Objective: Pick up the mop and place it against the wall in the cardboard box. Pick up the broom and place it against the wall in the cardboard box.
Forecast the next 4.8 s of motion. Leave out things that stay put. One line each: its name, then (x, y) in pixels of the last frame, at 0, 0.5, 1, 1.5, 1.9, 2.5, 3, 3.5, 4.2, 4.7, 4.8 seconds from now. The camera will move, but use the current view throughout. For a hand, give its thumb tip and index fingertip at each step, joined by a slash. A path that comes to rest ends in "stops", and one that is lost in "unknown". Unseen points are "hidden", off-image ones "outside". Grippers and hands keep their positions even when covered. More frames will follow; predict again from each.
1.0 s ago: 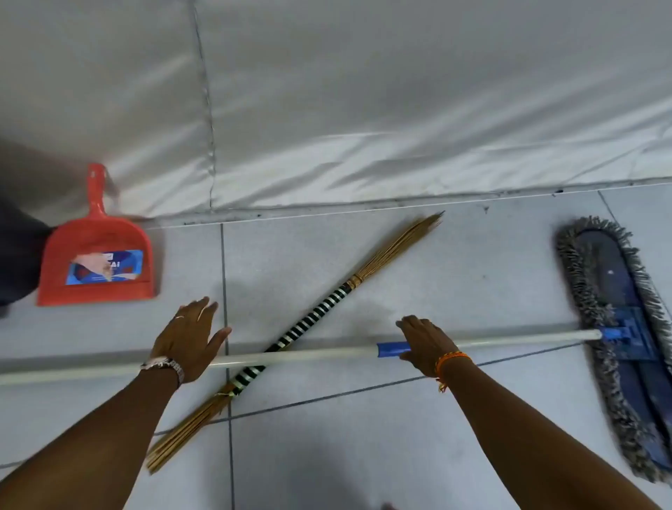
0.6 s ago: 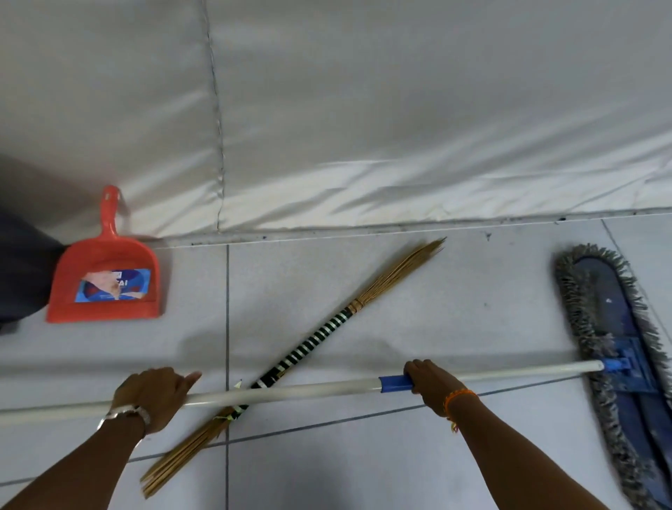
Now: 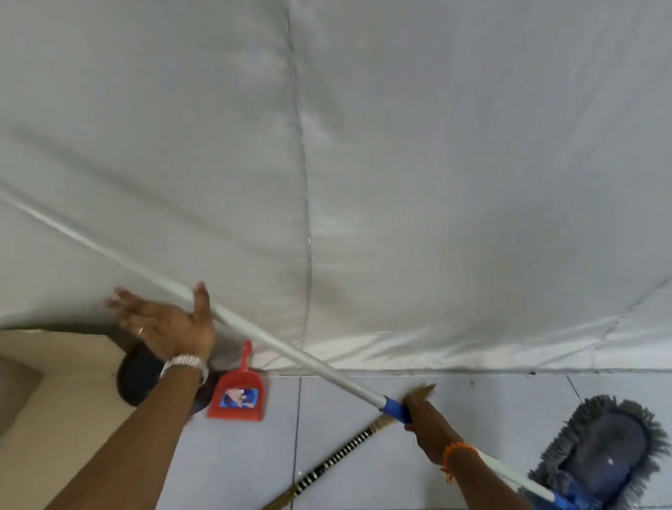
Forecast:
blue flat mop with white pole: (393, 408) (257, 452) outside outside outside outside outside outside outside stops
left hand: (199, 288)/(129, 297) outside unknown
right hand: (416, 424)/(408, 419) (272, 452)/(267, 438) outside outside outside outside outside outside outside outside outside

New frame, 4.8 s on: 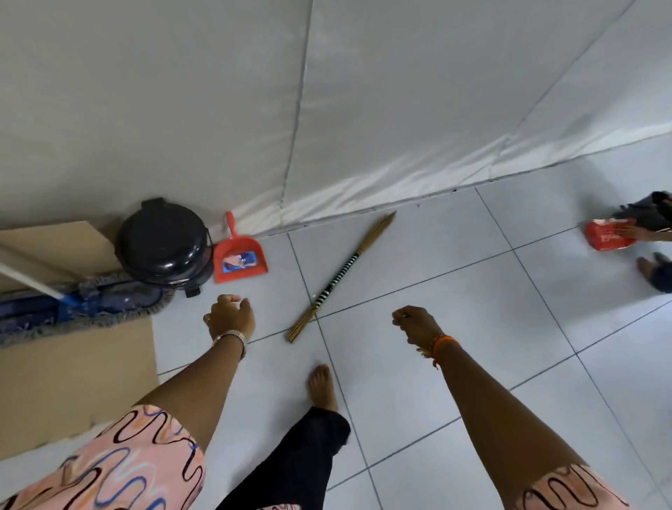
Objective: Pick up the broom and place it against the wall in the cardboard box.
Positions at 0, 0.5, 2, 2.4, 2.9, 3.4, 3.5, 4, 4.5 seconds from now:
straw broom with striped handle: (339, 277) (339, 277) (343, 189) (334, 157) (77, 211) outside outside outside outside
left hand: (244, 301)/(239, 302) (312, 285)/(309, 291) (303, 178)/(260, 180) (246, 93)/(252, 96) outside unknown
right hand: (398, 319)/(394, 323) (409, 279)/(409, 276) (379, 190)/(371, 187) (374, 186)/(363, 180) (166, 278)/(153, 262) outside outside outside outside

